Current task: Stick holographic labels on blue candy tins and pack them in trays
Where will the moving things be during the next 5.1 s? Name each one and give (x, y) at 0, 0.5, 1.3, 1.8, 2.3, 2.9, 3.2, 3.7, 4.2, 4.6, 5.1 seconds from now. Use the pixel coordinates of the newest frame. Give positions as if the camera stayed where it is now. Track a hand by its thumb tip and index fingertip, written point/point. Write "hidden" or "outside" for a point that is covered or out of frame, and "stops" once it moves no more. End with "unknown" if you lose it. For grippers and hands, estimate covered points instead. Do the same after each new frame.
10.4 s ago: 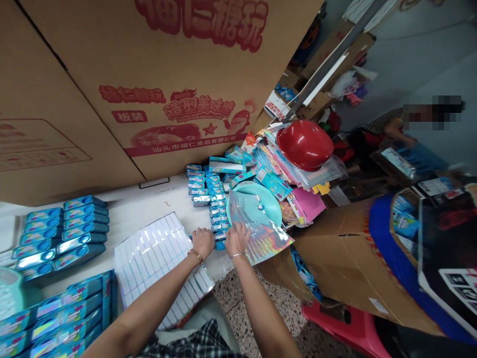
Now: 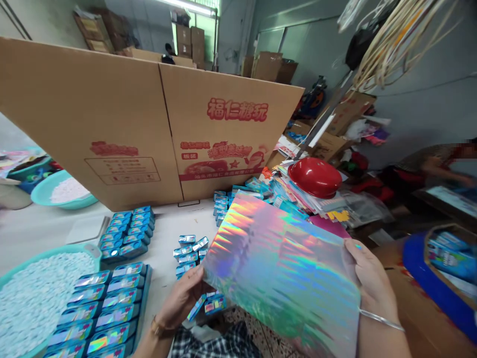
full holographic label sheet: (283, 271) (278, 276) (253, 259) (247, 262) (249, 269) (257, 270) (248, 276) (240, 312) (241, 314) (196, 287) (213, 289)
partly used holographic label sheet: (272, 250) (272, 250) (272, 250) (272, 250) (272, 250) (272, 250) (272, 250) (272, 250) (272, 250) (275, 250) (282, 255)
left hand: (205, 267)/(218, 266) (206, 265)/(214, 267) (232, 235)/(233, 232) (221, 197)/(218, 183) (231, 246)/(225, 221) (216, 250)/(213, 230) (210, 255)/(213, 245) (234, 294)/(239, 297) (230, 286)/(233, 290) (178, 264)/(181, 267) (201, 260)/(205, 262)
right hand: (344, 242)/(345, 245) (340, 238)/(342, 243) (319, 243)/(334, 230) (293, 229)/(289, 238) (301, 253)/(302, 245) (332, 294)/(328, 267) (304, 290)/(305, 281) (257, 304)/(253, 300) (274, 302)/(276, 318) (262, 278)/(259, 258) (276, 282)/(274, 260)

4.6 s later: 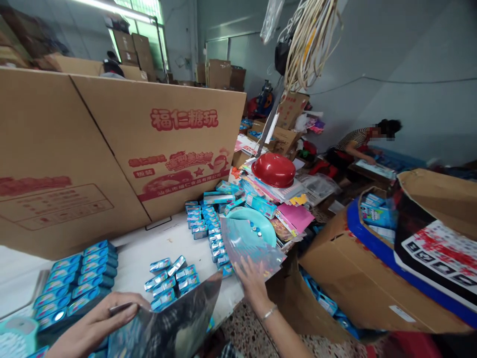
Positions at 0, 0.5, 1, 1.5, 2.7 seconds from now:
full holographic label sheet: (171, 323) (189, 319) (189, 324) (187, 323) (144, 246)
left hand: (135, 309)/(143, 310) (162, 296)/(172, 294) (189, 271)/(198, 276) (181, 263)/(185, 273) (193, 269)/(199, 272)
right hand: (244, 282)/(238, 263) (256, 283)/(252, 261) (205, 282)/(195, 268) (196, 276)/(186, 271) (222, 275)/(222, 280)

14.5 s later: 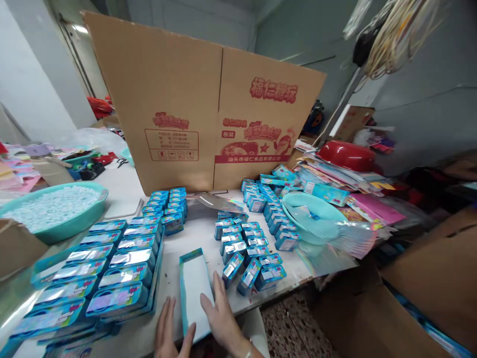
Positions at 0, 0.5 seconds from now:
left hand: (190, 320)/(179, 295) (241, 295)/(215, 264)
right hand: (201, 298)/(210, 273) (245, 289)/(253, 272)

